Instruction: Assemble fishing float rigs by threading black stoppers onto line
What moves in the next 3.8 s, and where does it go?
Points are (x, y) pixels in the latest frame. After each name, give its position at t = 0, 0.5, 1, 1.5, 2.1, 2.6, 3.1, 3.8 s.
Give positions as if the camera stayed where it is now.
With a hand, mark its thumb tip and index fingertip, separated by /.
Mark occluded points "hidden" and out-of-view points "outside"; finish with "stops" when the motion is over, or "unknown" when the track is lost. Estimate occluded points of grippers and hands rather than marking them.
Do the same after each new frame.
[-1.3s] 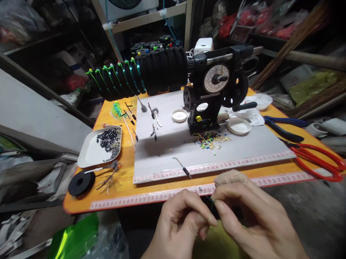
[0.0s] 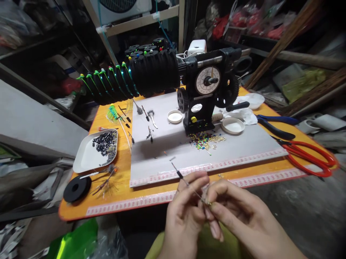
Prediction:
red-handled scissors: (304, 156) (304, 156) (271, 198) (236, 242) (226, 238) (255, 201) (288, 161) hidden
fishing line rig with black sleeves: (180, 175) (178, 178) (179, 175) (176, 178) (172, 181) (171, 178) (167, 184) (166, 157)
left hand: (195, 203)/(205, 178) (193, 186)/(203, 198) (195, 184)/(201, 188) (185, 191)/(197, 194) (180, 192)/(192, 195) (180, 191)/(187, 185) (173, 206)/(194, 215) (143, 157)/(153, 150)
right hand: (207, 203)/(206, 208) (209, 214)/(205, 225) unknown

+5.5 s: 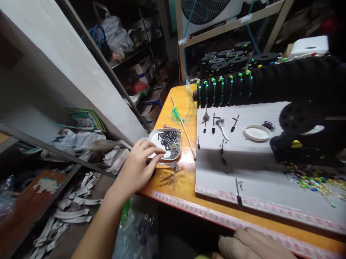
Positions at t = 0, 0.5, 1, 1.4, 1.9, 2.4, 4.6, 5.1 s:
fishing line rig with black sleeves: (239, 199) (239, 199) (242, 187) (247, 193) (241, 194) (245, 195) hidden (230, 180)
small black stopper: hidden hidden hidden (233, 237) (235, 242) (240, 247) hidden hidden
left hand: (160, 156)/(166, 157) (167, 147)/(167, 151) (227, 220)/(223, 207) (234, 237)/(232, 236) (234, 241)/(233, 241) (245, 250)/(242, 249) unknown

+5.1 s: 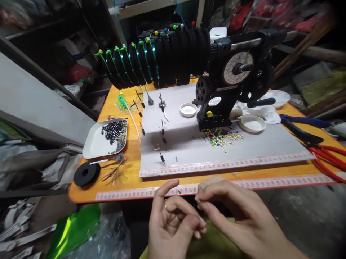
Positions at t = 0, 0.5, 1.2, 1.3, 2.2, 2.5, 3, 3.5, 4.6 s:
fishing line rig with black sleeves: (162, 158) (161, 158) (159, 156) (162, 156) (175, 171) (173, 172) (170, 172) (170, 166) (176, 162)
small gold hook: (198, 202) (194, 208) (193, 218) (192, 217) (186, 209) (185, 212) (185, 204) (185, 196) hidden
left hand: (195, 214)/(176, 182) (193, 220)/(174, 187) (192, 225)/(175, 210) (193, 229)/(175, 214) (187, 210)/(180, 202) (190, 217)/(177, 201) (193, 226)/(185, 199) (179, 199)/(182, 193) (197, 183)/(213, 174)
right hand: (208, 203)/(206, 207) (197, 207)/(203, 207) (194, 215)/(185, 210) (193, 214)/(187, 220) (193, 203)/(195, 202) (194, 205)/(197, 207) (191, 201)/(197, 201) (199, 197)/(192, 190) (230, 184)/(224, 186)

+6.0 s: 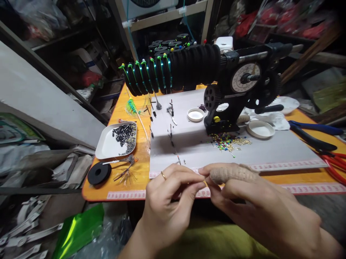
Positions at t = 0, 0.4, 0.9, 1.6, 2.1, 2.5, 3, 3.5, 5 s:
fishing line rig with black sleeves: (179, 162) (176, 160) (177, 160) (181, 161) (176, 163) (179, 164) (182, 169) (184, 171) (172, 158)
left hand: (199, 181)/(206, 183) (194, 178)/(197, 183) (196, 179)/(197, 187) (192, 180)/(192, 183) (193, 181)/(193, 184) (190, 187)/(193, 181) (192, 188)/(196, 187) (202, 191)/(206, 195) (163, 173)/(166, 174)
right hand: (215, 192)/(204, 194) (212, 180)/(207, 175) unknown

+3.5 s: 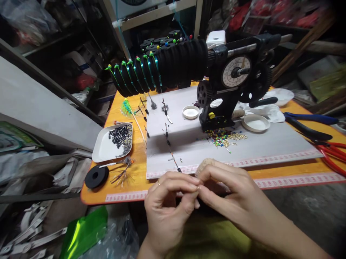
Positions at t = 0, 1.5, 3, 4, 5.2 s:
fishing line rig with black sleeves: (179, 170) (168, 157) (166, 156) (165, 169) (183, 180)
left hand: (197, 190)/(200, 193) (160, 172)/(162, 174) (152, 175)/(154, 176) (164, 195)/(167, 198) (195, 190)/(208, 204)
right hand: (199, 186)/(202, 197) (177, 171)/(176, 177) (174, 172)/(173, 177) (182, 187)/(182, 193) (204, 219)/(206, 231)

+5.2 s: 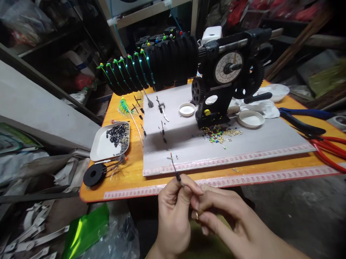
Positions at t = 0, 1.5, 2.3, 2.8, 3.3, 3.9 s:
red-handled scissors: (330, 152) hidden (209, 228) (248, 196) (300, 153) hidden
fishing line rig with black sleeves: (178, 176) (171, 169) (168, 170) (167, 168) (165, 176) (163, 164)
left hand: (188, 185)/(200, 198) (183, 176)/(197, 175) (178, 177)/(193, 177) (174, 176)/(189, 183) (158, 178)/(178, 178) (183, 220)/(184, 224)

